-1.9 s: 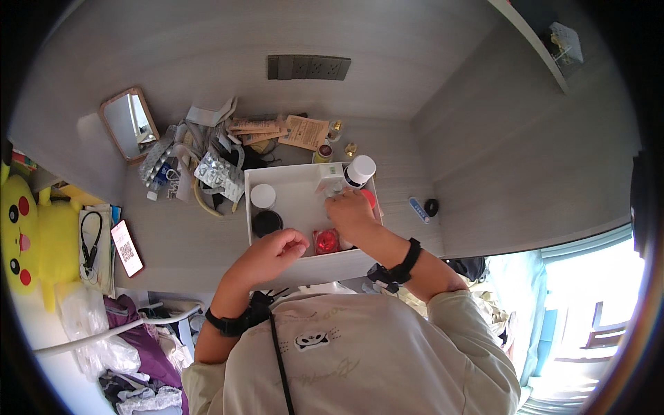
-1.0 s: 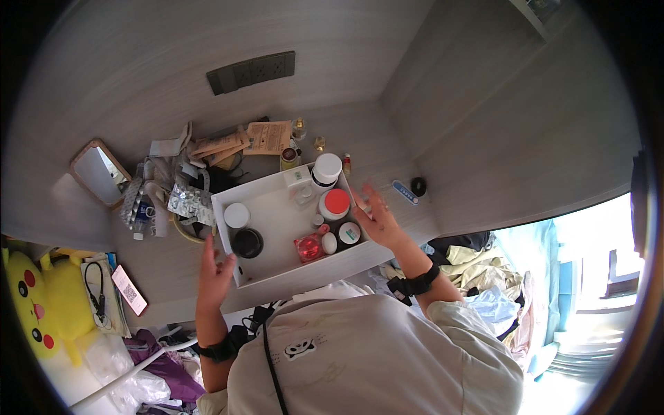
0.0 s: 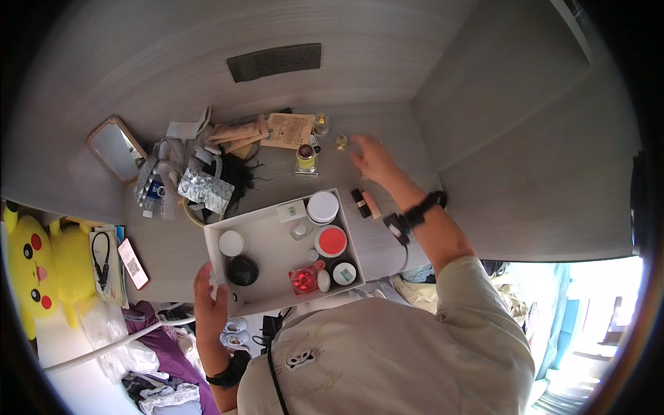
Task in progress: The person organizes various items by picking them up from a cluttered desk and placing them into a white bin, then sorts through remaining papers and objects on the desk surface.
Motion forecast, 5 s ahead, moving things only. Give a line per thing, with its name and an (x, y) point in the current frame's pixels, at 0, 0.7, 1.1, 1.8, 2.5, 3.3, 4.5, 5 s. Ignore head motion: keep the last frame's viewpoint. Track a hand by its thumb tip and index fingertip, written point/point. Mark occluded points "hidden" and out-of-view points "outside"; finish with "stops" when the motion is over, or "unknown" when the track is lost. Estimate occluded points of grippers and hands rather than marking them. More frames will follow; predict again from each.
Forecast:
gold bottle cap: (341, 142) (324, 118) (321, 123) (311, 217) (302, 236) (294, 252) stops
round clear perfume bottle: (322, 126) (322, 126) (318, 131) (284, 221) (291, 237) (297, 249) stops
yellow bottle with dark cap: (306, 157) (306, 157) (306, 157) (306, 157) (306, 157) (306, 157) (385, 173) (367, 161)
left hand: (222, 290)/(212, 266) (252, 289)/(258, 284) (252, 281)/(257, 275) (269, 259)/(273, 251) (285, 261)/(287, 255) (270, 267)/(276, 253) (145, 257)/(122, 251) (175, 267)/(177, 250)
right hand: (354, 152)/(354, 138) (327, 118)/(322, 106) (323, 130)/(318, 113) (305, 231)/(298, 201) (298, 262)/(293, 254) (326, 164)/(312, 144) (391, 181)/(392, 160) (369, 164)/(370, 148)

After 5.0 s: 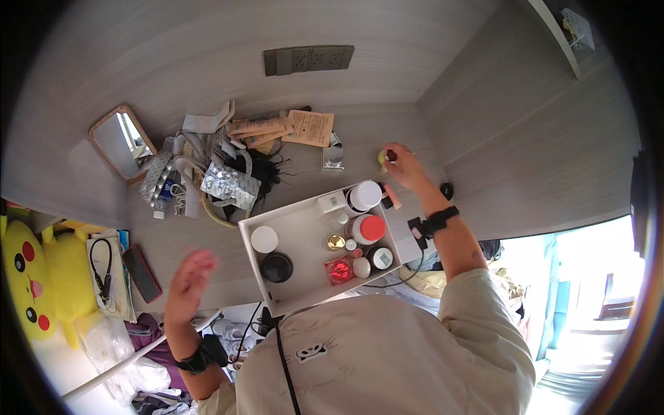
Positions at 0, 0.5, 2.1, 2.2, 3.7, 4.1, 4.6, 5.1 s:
yellow bottle with dark cap: (387, 158) (359, 154) stops
blue nail file: (437, 197) (437, 197) (437, 197) (437, 197) (323, 275) (307, 281) (310, 271) (313, 261)
left hand: (204, 270)/(203, 251) (288, 290)/(292, 274) (287, 283)/(292, 270) (285, 280)/(291, 269) (281, 270)/(284, 260) stops
right hand: (387, 161)/(387, 146) (351, 159)/(345, 144) (306, 238)/(300, 229) (304, 240)/(299, 231) (340, 282)/(331, 273) (320, 277)/(312, 273) (312, 275)/(309, 271) (392, 194)/(393, 184)

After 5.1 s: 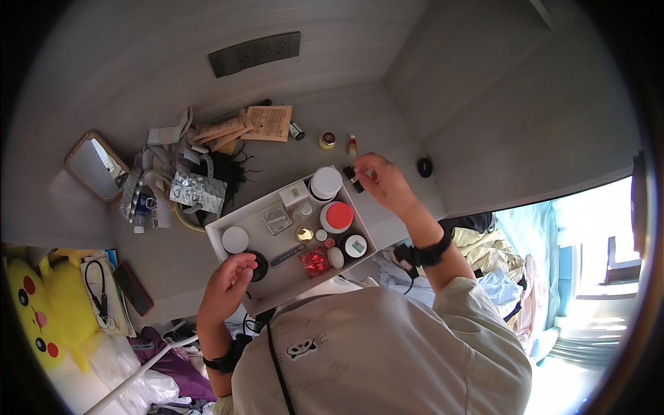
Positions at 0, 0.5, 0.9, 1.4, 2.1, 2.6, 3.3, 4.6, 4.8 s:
yellow bottle with dark cap: (327, 140) (327, 140) (327, 140) (327, 140) (327, 140) (327, 140) (327, 140) (347, 123) (280, 227)
pink cosmetic tube: (361, 177) (359, 175) (346, 171) (316, 220) stops
black lipstick: (354, 178) (354, 178) (354, 178) (354, 178) (354, 178) (355, 164) hidden (291, 239) (291, 239)
left hand: (250, 270)/(253, 259) (249, 271)/(251, 260) (250, 269)/(254, 258) (250, 269)/(254, 258) (247, 269)/(252, 259) (246, 265)/(250, 255) (246, 261)/(252, 252) (238, 256)/(243, 248) (241, 255)/(247, 247)
right hand: (357, 176)/(358, 167) (356, 181)/(360, 174) (352, 185)/(348, 168) (325, 231)/(316, 219) (342, 207)/(337, 201) (359, 172)/(359, 154) (295, 249)/(286, 242) (351, 136)/(349, 116) (312, 221)/(299, 197)

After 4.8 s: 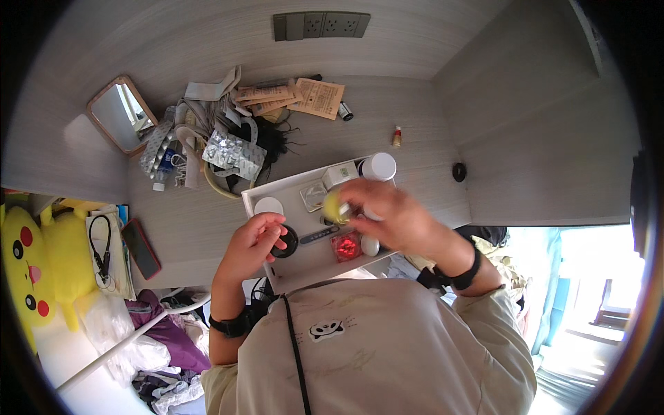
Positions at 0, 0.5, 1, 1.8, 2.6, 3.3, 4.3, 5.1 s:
yellow bottle with dark cap: (337, 206) (324, 218) (315, 227) stops
small red bottle with white cap: (397, 136) (397, 136) (397, 136) (411, 128) (325, 247) stops
dark bottle with black cap: (344, 111) (344, 111) (344, 111) (344, 111) (344, 111) (344, 111) (426, 112) (323, 258)
left hand: (276, 228)/(283, 220) (280, 234)/(286, 225) (278, 232)/(283, 223) (298, 279)/(302, 277) (291, 259)/(293, 257) (267, 244)/(268, 243) (266, 253)/(269, 250) (262, 266)/(266, 261)
right hand: (369, 205)/(364, 179) (316, 239)/(309, 232) (364, 201)/(360, 187) (403, 138)/(406, 121) (332, 249)/(328, 245) (394, 119)/(390, 113) (417, 127)/(420, 106) (328, 264)/(318, 257)

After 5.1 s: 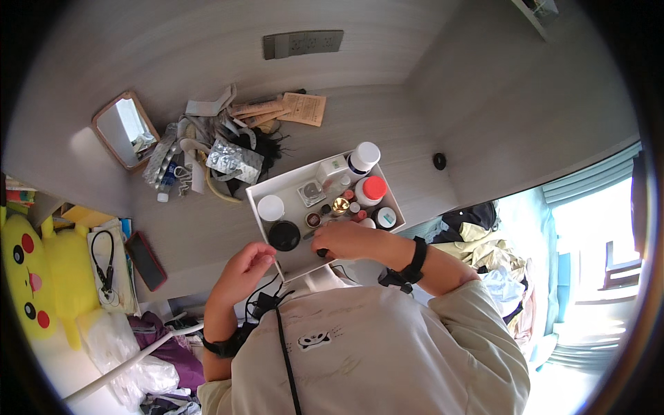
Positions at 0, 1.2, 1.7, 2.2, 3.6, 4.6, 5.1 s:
white plastic bin: (324, 216) (324, 216) (324, 216) (324, 216) (382, 193) (396, 159) (396, 159)
black hair tie: (439, 161) (439, 163) (370, 193) (340, 222) (410, 178) stops
left hand: (267, 260)/(271, 255) (258, 251)/(248, 229) (255, 243)/(248, 221) (250, 251)/(247, 235) (322, 207)/(319, 189) (286, 126)/(278, 113) (259, 119)/(253, 110)
right hand: (329, 256)/(319, 250) (433, 172)/(434, 162) (393, 207)/(382, 199) (355, 232)/(347, 226) (433, 214)/(433, 212) (448, 202)/(445, 191) (461, 221)/(463, 211)

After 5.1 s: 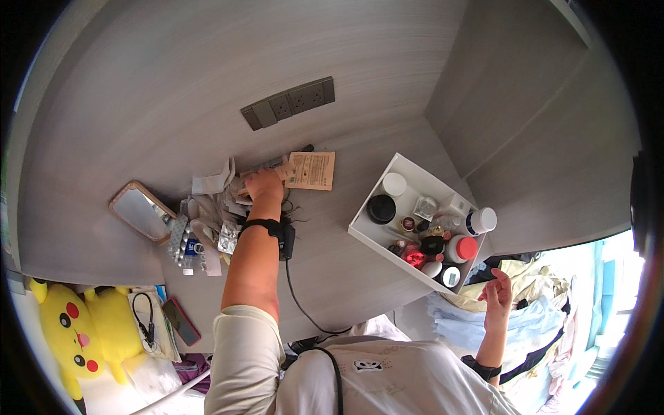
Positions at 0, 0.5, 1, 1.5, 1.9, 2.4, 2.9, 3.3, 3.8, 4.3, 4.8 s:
stack of peach sachets: (268, 173) (286, 199) (285, 273) (268, 293) (256, 288) (268, 266) (254, 280) (227, 291) hidden hidden hidden
single peach sachet: (310, 170) (310, 170) (310, 170) (317, 167) (279, 168) (264, 272) (248, 292) (216, 308) hidden hidden hidden
left hand: (273, 181)/(268, 171) (273, 201)/(274, 191) (277, 277)/(279, 268) (259, 294)/(261, 286) (247, 289)/(249, 276) (253, 261)/(262, 247) (227, 278)/(221, 250) (198, 290)/(190, 266) (167, 318)/(161, 290) (164, 327)/(162, 304) (172, 314)/(171, 297)
right hand: (490, 283)/(494, 271) (396, 258)/(394, 234) (314, 265)/(305, 251) (317, 185)/(318, 158) (299, 170)/(299, 159) (282, 254)/(292, 245) (274, 278)/(277, 265) (246, 293)/(247, 274) unknown

